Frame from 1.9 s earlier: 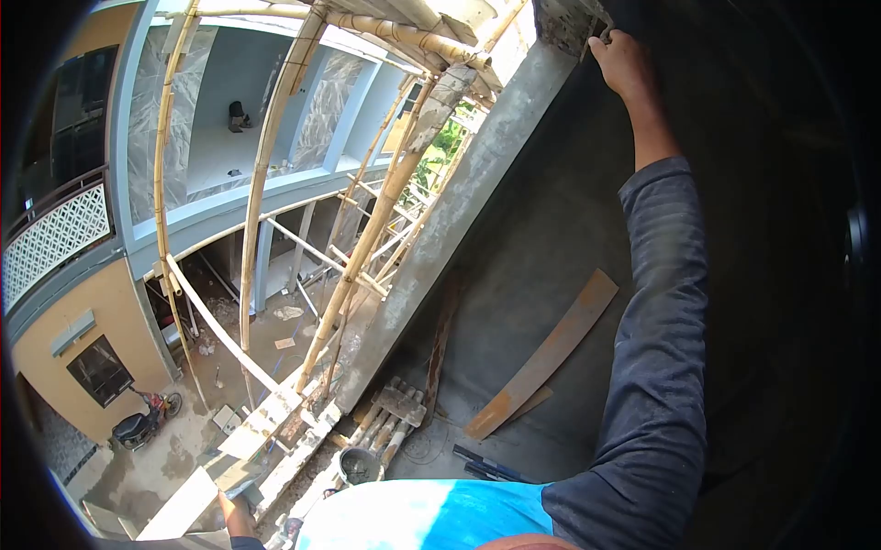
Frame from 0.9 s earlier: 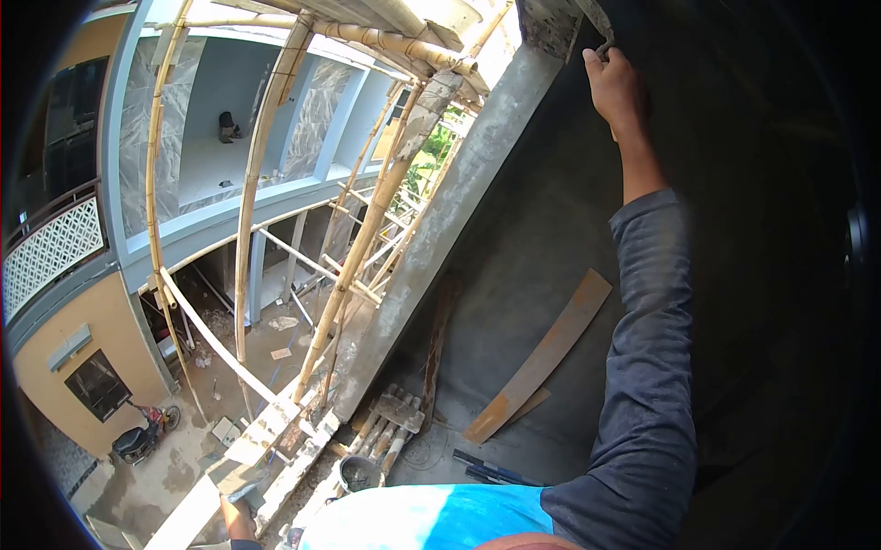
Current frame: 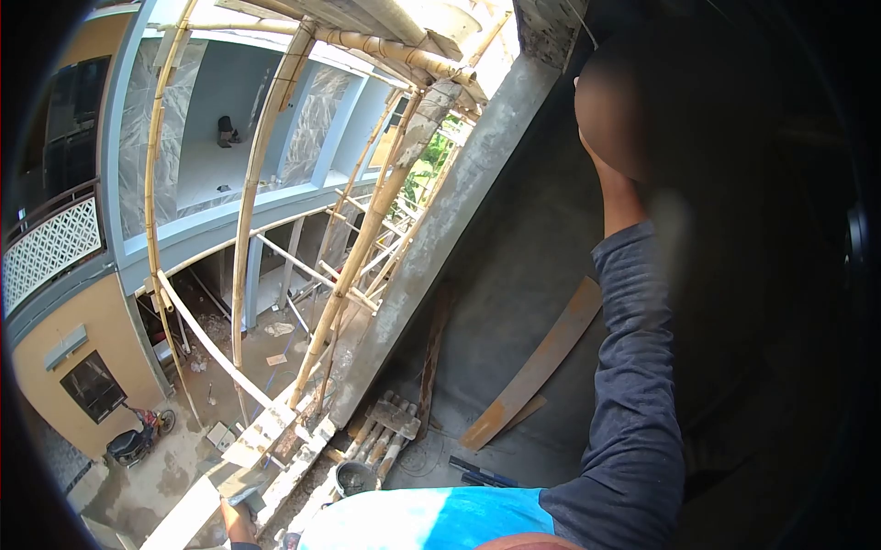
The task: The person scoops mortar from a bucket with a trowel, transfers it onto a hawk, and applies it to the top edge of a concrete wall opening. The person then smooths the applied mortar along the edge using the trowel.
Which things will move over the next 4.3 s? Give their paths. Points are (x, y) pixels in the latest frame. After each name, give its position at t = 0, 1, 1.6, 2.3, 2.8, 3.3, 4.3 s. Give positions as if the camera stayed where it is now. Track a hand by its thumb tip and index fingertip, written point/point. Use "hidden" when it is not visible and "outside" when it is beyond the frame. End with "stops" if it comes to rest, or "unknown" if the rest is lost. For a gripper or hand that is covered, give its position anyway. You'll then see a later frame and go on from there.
pointed steel trowel: (584, 25) (566, 214) hidden hidden (400, 496) (423, 518) (371, 483)
rectangular plastering hawk: (238, 484) (241, 485) (220, 451) (213, 464) (209, 475) (250, 506) outside
left hand: (229, 482)/(237, 481) (225, 479)/(236, 484) (218, 446)/(237, 455) unknown
right hand: (580, 76)/(597, 86) (560, 256)/(558, 264) (408, 505)/(413, 507) unknown

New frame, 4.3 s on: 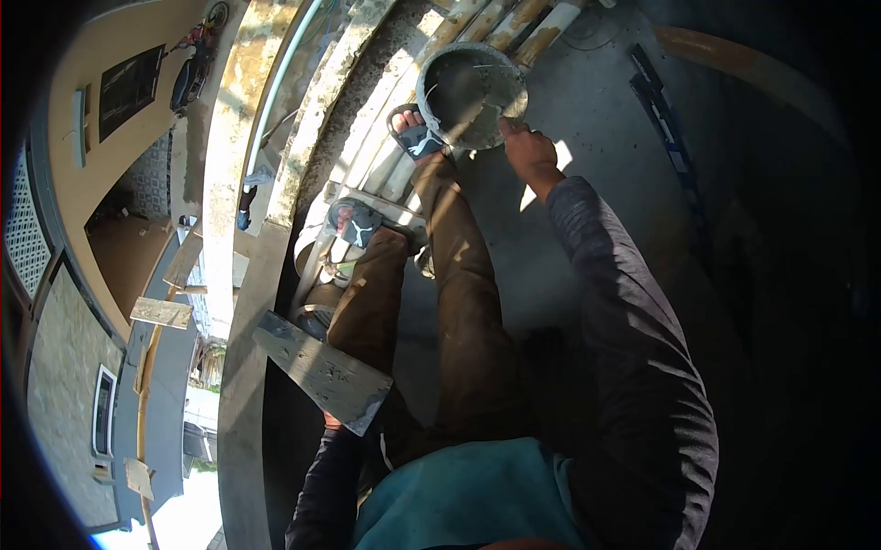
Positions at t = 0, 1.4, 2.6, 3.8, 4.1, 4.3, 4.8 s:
pointed steel trowel: (504, 104) (479, 97) (463, 119) hidden hidden hidden hidden
rectangular plastering hawk: (324, 371) (330, 370) (318, 370) outside outside hidden hidden
left hand: (314, 377)/(335, 359) (319, 375)/(344, 356) (315, 377)/(339, 360) outside unknown
right hand: (515, 137)/(505, 116) (500, 115)/(496, 97) (490, 141)/(495, 132) unknown

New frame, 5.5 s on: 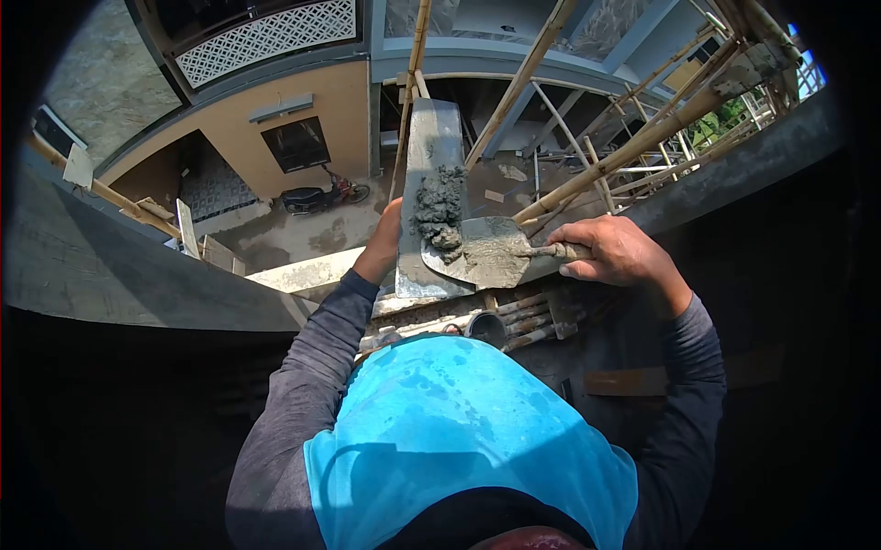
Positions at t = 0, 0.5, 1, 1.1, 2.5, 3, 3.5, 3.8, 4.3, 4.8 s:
pointed steel trowel: (496, 253) (479, 194) (482, 158) (489, 129) outside (522, 77) (575, 172) hidden hidden hidden
rectangular plastering hawk: (435, 201) (397, 160) (400, 164) (392, 164) (341, 207) (332, 202) (326, 230) (321, 235) (384, 208) (394, 214)
left hand: (421, 205)/(438, 202) (395, 182)/(404, 173) (393, 174)/(402, 160) (373, 173)/(394, 161) (330, 213)/(349, 186) (317, 229)/(329, 203) (317, 254)/(324, 230) (319, 261)/(324, 237) (380, 247)/(390, 220) (393, 242)/(402, 225)
right hand: (573, 274)/(557, 241) (582, 220)/(567, 184) (588, 178)/(581, 141) (588, 157)/(585, 122) (711, 13)/outside (687, 123)/(676, 68) (695, 200)/(683, 154) unknown

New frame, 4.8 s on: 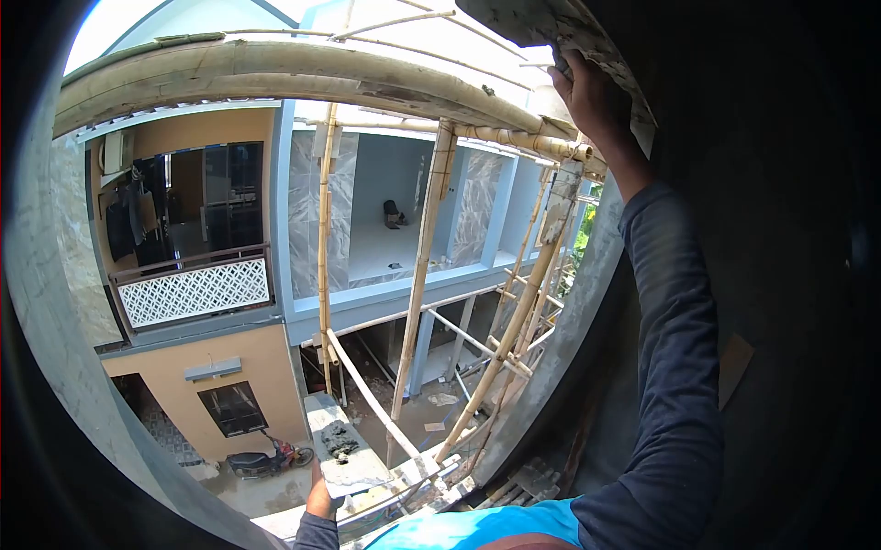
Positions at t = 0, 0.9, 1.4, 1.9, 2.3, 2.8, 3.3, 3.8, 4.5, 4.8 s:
pointed steel trowel: (520, 21) (437, 288) (405, 384) (420, 420) (435, 416) (536, 108) (566, 38) (607, 39) (449, 404) (426, 368)
rectangular plastering hawk: (341, 444) (354, 422) (364, 414) (373, 408) (372, 414) (358, 420) (360, 432) (355, 433) (374, 403) (380, 408)
left hand: (347, 464)/(350, 451) (355, 432)/(356, 428) (369, 423)/(361, 410) (379, 428)/(373, 409) (371, 417)/(372, 408) (347, 427)/(355, 419) (349, 435)/(359, 429) (345, 440)/(357, 435) (377, 418)/(370, 407) (381, 418)/(376, 406)
right hand: (549, 71)/(562, 57) (491, 306)/(495, 312) (467, 389)/(461, 372) (470, 405)/(470, 393) (498, 405)/(483, 390) (591, 125)/(597, 135) (591, 70)/(602, 53) (622, 74)/(637, 64) (502, 401)/(504, 391) (480, 383)/(478, 367)

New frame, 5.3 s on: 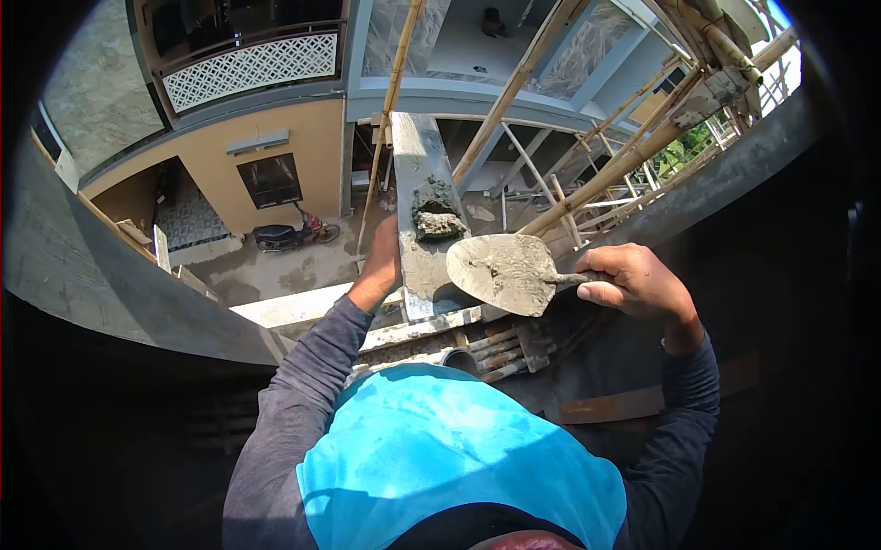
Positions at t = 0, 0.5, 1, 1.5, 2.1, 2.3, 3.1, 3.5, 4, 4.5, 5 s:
pointed steel trowel: (509, 274) (503, 254) (574, 250) hidden (522, 215) (517, 283) (509, 268) (517, 257) hidden hidden hidden
rectangular plastering hawk: (431, 220) (437, 231) (406, 225) (383, 240) (432, 231) (427, 229) (424, 266) (357, 273) (324, 302) (356, 300) (350, 309)
left hand: (437, 236)/(435, 216) (431, 242)/(431, 230) (380, 229)/(404, 228) (359, 241)/(377, 236) (433, 250)/(433, 228) (428, 252)/(429, 227) (400, 252)/(410, 245) (342, 274)/(344, 265) (309, 310)/(308, 302) (340, 309)/(340, 299) (333, 315)/(337, 308)
right hand: (583, 293)/(581, 269) (569, 281)/(574, 261) (650, 272)/(645, 252) unknown

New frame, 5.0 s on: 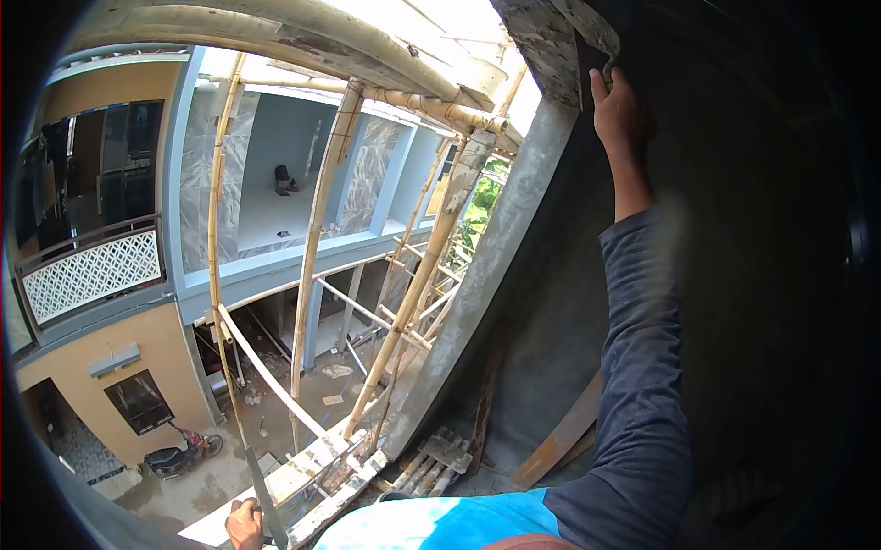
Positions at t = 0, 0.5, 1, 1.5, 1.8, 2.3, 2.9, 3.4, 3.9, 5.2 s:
pointed steel trowel: (595, 30) (610, 57) (566, 39) (588, 57) (588, 58) (572, 46) (590, 72) (588, 54) (582, 62) (586, 42)
left hand: (256, 509)/(255, 502) (257, 504)/(256, 495) (261, 505)/(259, 496) (265, 500)/(263, 492) (265, 496)/(265, 487) (264, 504)/(262, 495) (262, 508)/(261, 500) (264, 503)/(263, 494) (258, 508)/(255, 500) (260, 512)/(258, 504)
right hand: (594, 70)/(609, 72) (606, 99)/(621, 104) (558, 70)/(569, 74) (594, 92)/(607, 91) (587, 96)/(601, 97) (567, 78)/(585, 80) (589, 108)/(604, 112) (574, 85)/(586, 90) (572, 100)/(583, 111) (576, 81)/(589, 88)

